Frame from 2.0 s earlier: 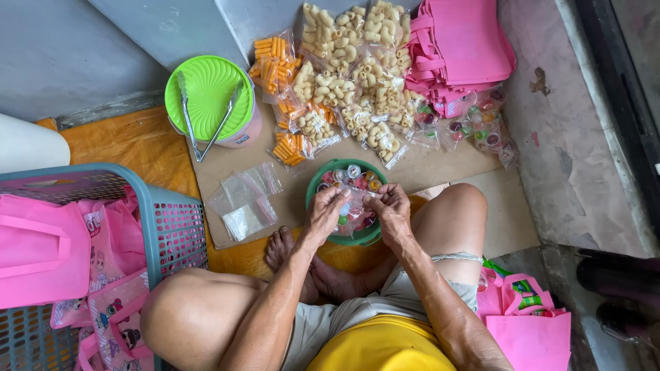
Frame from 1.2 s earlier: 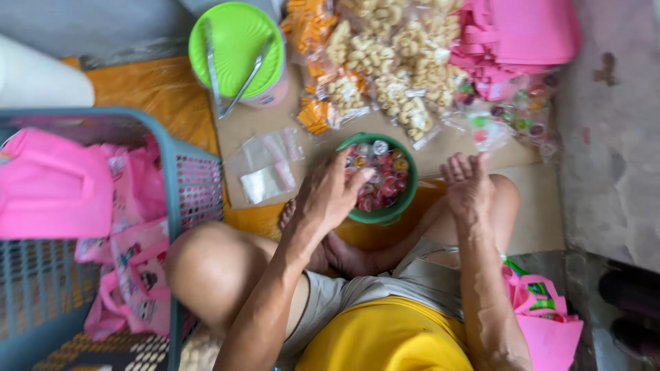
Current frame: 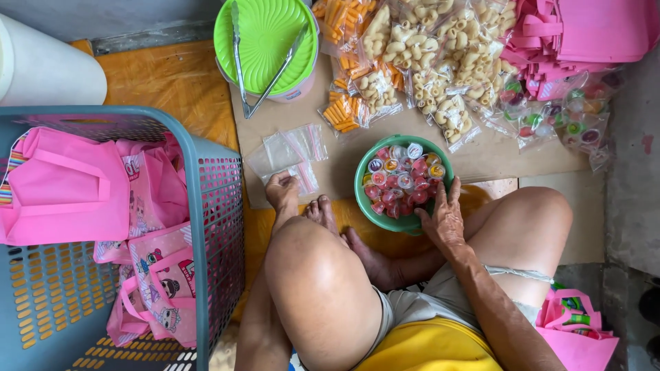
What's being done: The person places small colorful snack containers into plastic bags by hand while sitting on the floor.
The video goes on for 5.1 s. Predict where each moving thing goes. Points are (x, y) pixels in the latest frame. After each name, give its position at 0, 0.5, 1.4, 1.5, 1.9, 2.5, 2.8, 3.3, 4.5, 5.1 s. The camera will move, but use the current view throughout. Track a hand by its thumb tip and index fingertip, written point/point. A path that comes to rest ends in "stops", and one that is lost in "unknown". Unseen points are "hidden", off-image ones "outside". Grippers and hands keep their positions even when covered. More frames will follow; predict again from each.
clear zip bag for orange jelly cups: (295, 180) (295, 141) (421, 197) (408, 195) (420, 185) (373, 173) (374, 174) (367, 177) (368, 173) (372, 174)
orange jelly cup: (436, 171) (436, 171) (436, 171) (436, 171) (436, 171) (442, 167) (431, 174) (408, 188) hidden hidden
left hand: (294, 177)/(288, 174) (303, 128)/(284, 119) (423, 212)/(423, 192) (421, 209)/(421, 192) (423, 200)/(403, 181) (387, 167)/(384, 167) (387, 170)/(379, 167) (379, 168)/(374, 170) (388, 167)/(377, 164) (389, 170)/(380, 167)
right hand: (414, 210)/(440, 181) (393, 208)/(396, 199) (439, 205)/(427, 205) (424, 207)/(422, 207) (440, 197)/(432, 184) (432, 179)/(442, 165) (438, 170)/(439, 162) (422, 199)/(417, 204) (417, 180)/(417, 163) (398, 190)/(406, 181)

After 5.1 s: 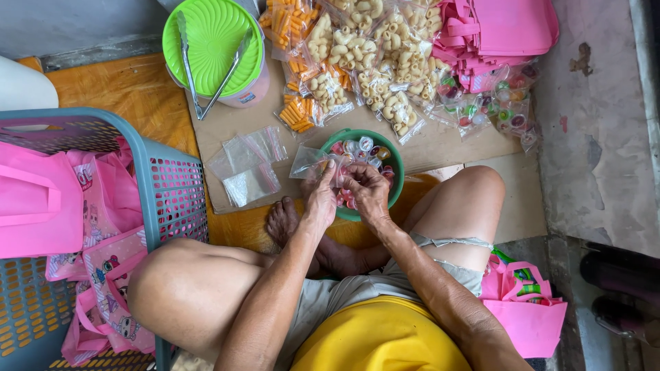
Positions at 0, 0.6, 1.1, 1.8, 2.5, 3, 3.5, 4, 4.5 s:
orange jelly cup: hidden (324, 159) (322, 158) (319, 158) (327, 158) (326, 158) (323, 159) (322, 159) (303, 157)
orange jelly cup: (382, 154) (382, 154) (371, 157) (353, 164) (344, 161) hidden hidden hidden (317, 158)
left hand: (331, 162)/(325, 161) (336, 156)/(325, 151) (320, 152)/(320, 150) (330, 155)/(324, 153) (339, 156)/(331, 154) (338, 157)/(335, 159) (333, 158)/(331, 156) (336, 160)/(330, 155) (328, 154)/(327, 150)
right hand: (341, 180)/(348, 172) (348, 174)/(349, 168) (377, 152)/(372, 146) (351, 169)/(360, 156) (344, 166)/(353, 157) (342, 166)/(344, 158) (346, 173)/(353, 161) (348, 168)/(347, 165) (337, 173)/(335, 170)

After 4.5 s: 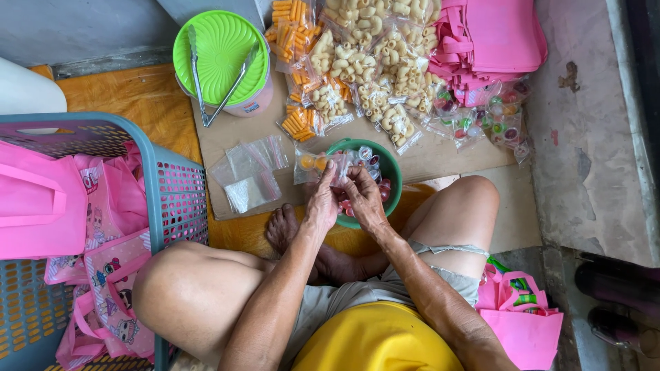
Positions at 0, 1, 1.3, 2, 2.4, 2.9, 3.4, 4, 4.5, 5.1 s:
clear zip bag for orange jelly cups: (320, 167) (329, 168) (337, 167) (359, 185) (360, 188) (362, 189) (362, 194) (361, 196) (355, 194) (484, 140)
left hand: (332, 160)/(330, 157) (316, 157)/(315, 156) (321, 161)/(318, 160) (353, 167)/(354, 176) (354, 171)/(354, 178) (358, 173)/(359, 180) (366, 175)/(366, 182) (366, 181)/(358, 172) (351, 179)/(341, 169) (335, 159)/(324, 154)
right hand: (340, 178)/(338, 175) (349, 181)/(336, 177) (351, 178)/(346, 175) (377, 176)/(384, 169) (380, 173)/(388, 166) (376, 173)/(386, 163) (369, 177)/(380, 166) (373, 182)/(384, 171) (373, 183)/(384, 176) (497, 151)/(518, 149)

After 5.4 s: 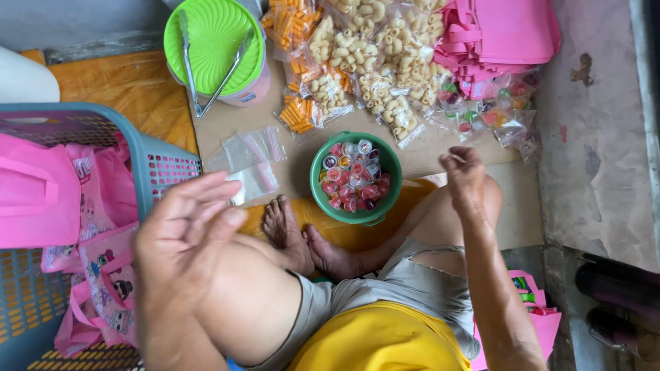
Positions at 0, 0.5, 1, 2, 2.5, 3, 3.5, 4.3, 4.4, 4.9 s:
clear zip bag for red jelly cups: (251, 183) (245, 177) (252, 179) (320, 155) (331, 165) (305, 166) (306, 167) (312, 164) (315, 164) (320, 162)
red jelly cup: hidden hidden hidden hidden hidden hidden (333, 184) (336, 177) (338, 177) (342, 169)
left hand: (239, 221)/(221, 178) (258, 176)/(252, 177) (250, 182)/(245, 177) (335, 178)/(338, 162) (351, 165)/(345, 167) (319, 160)/(315, 164) (318, 163)/(314, 166) (324, 164)/(314, 162) (331, 162)/(320, 160) (348, 167)/(331, 156)
right hand: (443, 159)/(451, 149) (362, 210)/(378, 182) (364, 210)/(379, 184) (352, 180)/(348, 177) (367, 181)/(358, 180) (349, 198)/(352, 194) (332, 191)/(335, 178) (338, 186)/(340, 171) (338, 184)/(340, 172) (351, 178)/(355, 173)

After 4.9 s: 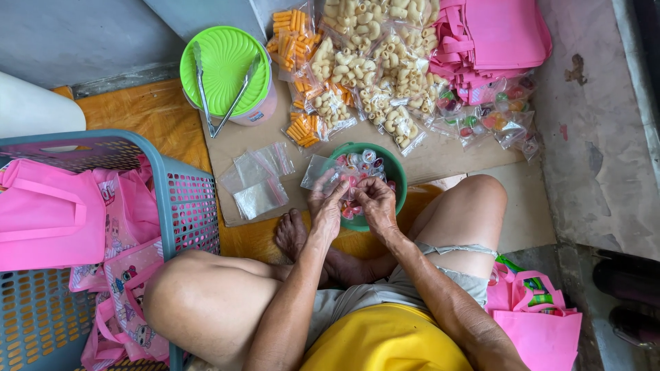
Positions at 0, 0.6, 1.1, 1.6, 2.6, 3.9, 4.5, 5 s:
red jelly cup: (345, 182) (330, 176) (324, 179) (333, 181) (321, 181) (325, 181) (329, 179) (323, 184)
left hand: (351, 180)/(334, 170) (336, 176)/(324, 173) (333, 178)/(323, 175) (341, 182)/(329, 175) (329, 179)/(321, 177) (332, 181)/(327, 179) (338, 182)/(330, 182) (337, 177)/(331, 175)
right hand: (355, 191)/(358, 186) (371, 186)/(368, 179) (367, 210)/(374, 211) (352, 195)/(360, 183) (366, 170)/(366, 161) (349, 187)/(345, 185) (346, 193)/(345, 188) (349, 194)/(345, 191)

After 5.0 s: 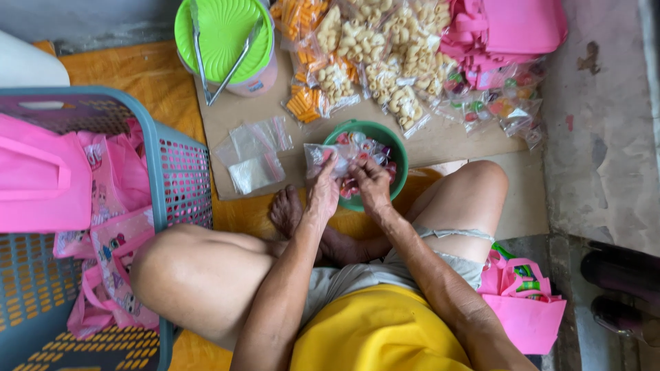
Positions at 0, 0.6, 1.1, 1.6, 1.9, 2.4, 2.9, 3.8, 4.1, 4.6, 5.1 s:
clear zip bag for red jelly cups: (329, 160) (363, 178) (360, 180) (363, 177) (364, 181) (364, 182) (363, 182) (367, 180) (369, 175) (363, 183) (363, 187)
left hand: (343, 149)/(336, 147) (355, 167)/(355, 165) (352, 165)/(355, 165) (352, 166)/(353, 164) (358, 170)/(350, 160) (359, 170)/(349, 159) (363, 173)/(352, 160) (360, 169)/(349, 159) (360, 167)/(356, 160) (360, 172)/(361, 171) (363, 177)/(364, 176)
right hand: (353, 168)/(349, 165) (378, 162)/(383, 153) (378, 164)/(384, 155) (376, 167)/(383, 159) (373, 170)/(382, 162) (369, 173)/(379, 162) (371, 173)/(377, 164) (381, 166)/(389, 162) (389, 160)/(397, 157) (368, 175)/(378, 161) (368, 180)/(373, 168)

